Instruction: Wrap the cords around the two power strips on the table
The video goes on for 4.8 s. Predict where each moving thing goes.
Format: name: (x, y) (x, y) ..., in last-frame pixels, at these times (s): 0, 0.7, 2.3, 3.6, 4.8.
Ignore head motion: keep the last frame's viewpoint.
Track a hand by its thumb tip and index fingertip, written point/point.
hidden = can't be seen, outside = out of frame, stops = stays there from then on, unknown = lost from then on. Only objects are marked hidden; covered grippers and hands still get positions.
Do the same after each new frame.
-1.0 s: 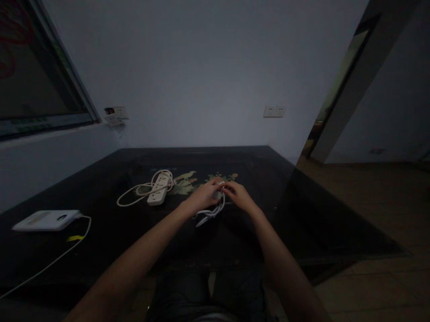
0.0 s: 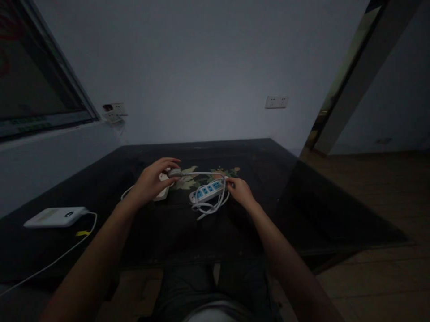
left hand: (179, 177)/(180, 171) (137, 202)/(140, 191) (202, 220)/(202, 213) (192, 186)/(194, 184) (200, 191)/(204, 193)

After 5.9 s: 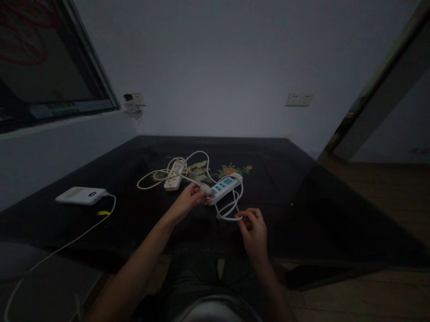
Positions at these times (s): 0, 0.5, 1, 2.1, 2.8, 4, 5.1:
white power strip with blue sockets and cord: (223, 188) (226, 193) (237, 199) (237, 194) (247, 191) (253, 189) (240, 193)
left hand: (207, 191)/(206, 187) (184, 203)/(186, 199) (167, 221)/(180, 214) (169, 215)/(184, 207) (174, 214)/(181, 204) (225, 197)/(218, 206) (227, 195)/(234, 197)
right hand: (241, 219)/(237, 217) (266, 217)/(264, 214) (286, 221)/(282, 216) (227, 209)/(234, 191) (249, 207)/(252, 193) (253, 209)/(259, 194) (237, 218)/(244, 200)

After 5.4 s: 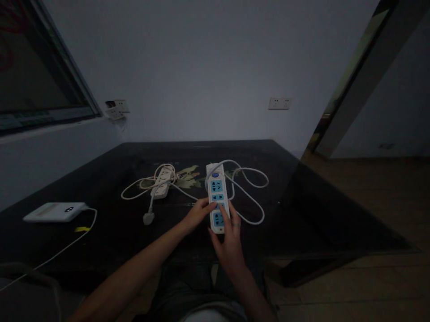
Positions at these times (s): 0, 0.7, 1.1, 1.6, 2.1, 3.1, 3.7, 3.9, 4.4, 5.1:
white power strip with blue sockets and cord: (217, 196) (216, 195) (205, 184) (211, 182) (208, 179) (190, 208) (199, 210) (200, 212) (204, 219) (196, 233)
left hand: (218, 204)/(222, 204) (213, 199)/(217, 201) (202, 187)/(206, 185) (208, 185)/(211, 183) (204, 181)/(208, 182) (192, 209)/(195, 207) (201, 210)/(201, 208) (203, 210)/(201, 199) (206, 217)/(202, 198) (198, 230)/(201, 214)
right hand: (215, 228)/(220, 206) (234, 210)/(227, 205) (267, 201)/(254, 205) (206, 215)/(196, 210) (182, 202)/(184, 194) (314, 197)/(311, 206) (294, 200)/(296, 208) (289, 198)/(288, 206) (272, 198)/(271, 203) (267, 200)/(267, 206)

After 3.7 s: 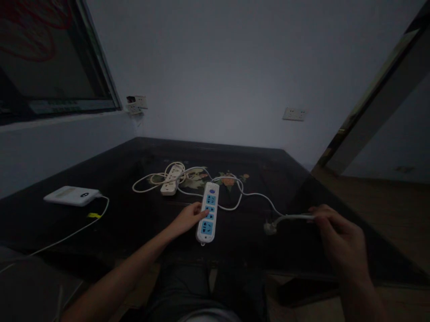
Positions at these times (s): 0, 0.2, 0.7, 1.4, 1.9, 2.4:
white power strip with blue sockets and cord: (209, 212) (210, 214) (213, 222) (205, 234) (215, 228) (215, 227)
left hand: (210, 211)/(209, 210) (212, 212)/(209, 201) (215, 220)/(211, 200) (206, 231)/(209, 216) (216, 214)/(214, 202) (232, 190)/(233, 188)
right hand: (311, 215)/(312, 224) (305, 212)/(304, 221) (287, 209)/(286, 215) (282, 211)/(281, 218) (295, 199)/(291, 205) (260, 182)/(259, 188)

